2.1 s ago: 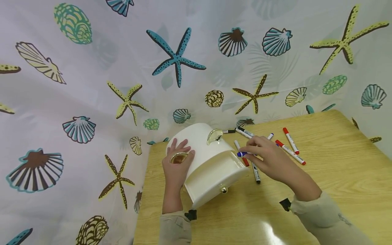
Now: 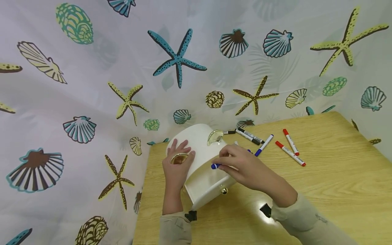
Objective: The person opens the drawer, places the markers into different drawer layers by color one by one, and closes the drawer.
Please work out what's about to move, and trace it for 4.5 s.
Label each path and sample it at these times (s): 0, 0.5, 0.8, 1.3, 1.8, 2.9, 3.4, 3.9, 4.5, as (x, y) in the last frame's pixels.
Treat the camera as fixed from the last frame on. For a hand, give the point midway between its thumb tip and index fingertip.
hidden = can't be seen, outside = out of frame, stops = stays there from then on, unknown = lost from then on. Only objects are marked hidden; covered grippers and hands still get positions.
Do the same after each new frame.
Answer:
white marker with blue cap: (220, 166) (214, 171) (219, 178) (220, 179) stops
right hand: (216, 166) (210, 169) (212, 167) (221, 161) (234, 156) (244, 150) (248, 149) (250, 150) (252, 153)

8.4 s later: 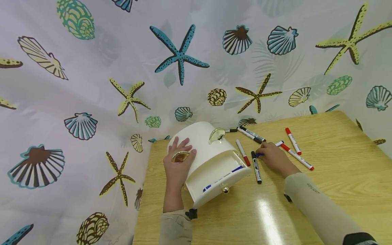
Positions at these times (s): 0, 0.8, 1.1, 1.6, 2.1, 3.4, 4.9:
white marker with blue cap: (269, 149) (276, 161) (276, 162) (277, 163) (277, 163) (268, 152) (232, 158)
white marker with red cap: (297, 157) outside stops
right hand: (255, 154) (256, 158) (257, 158) (257, 158) (256, 158) (255, 150) (225, 158)

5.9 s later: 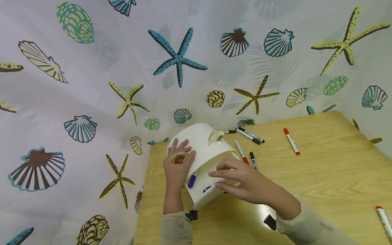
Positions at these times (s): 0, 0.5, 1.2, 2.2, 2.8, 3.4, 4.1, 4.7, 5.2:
white upper drawer with gold knob: (219, 181) (219, 181) (219, 181) (218, 180) (213, 174) (210, 171) stops
right hand: (214, 179) (230, 187) (234, 193) (224, 191) (219, 182) (213, 174) (219, 180) stops

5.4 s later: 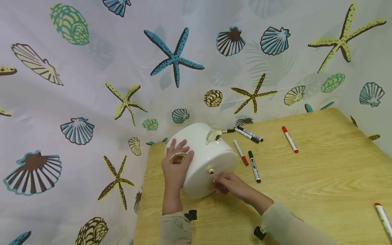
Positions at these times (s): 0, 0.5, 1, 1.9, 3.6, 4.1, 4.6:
right hand: (214, 179) (216, 181) (220, 188) (228, 195) (370, 212) unknown

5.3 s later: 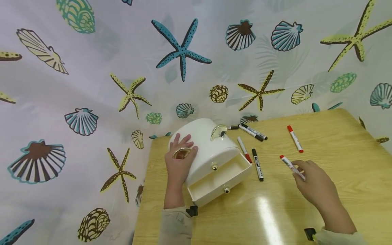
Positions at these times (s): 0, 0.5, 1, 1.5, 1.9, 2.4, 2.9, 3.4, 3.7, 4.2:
white marker with red cap: (295, 169) (274, 158) (250, 161) (229, 174) (220, 180) (219, 183) (225, 182) stops
right hand: (288, 167) (267, 157) (249, 159) (228, 171) (220, 176) (231, 173) (260, 161) (268, 160) (271, 158) (282, 147)

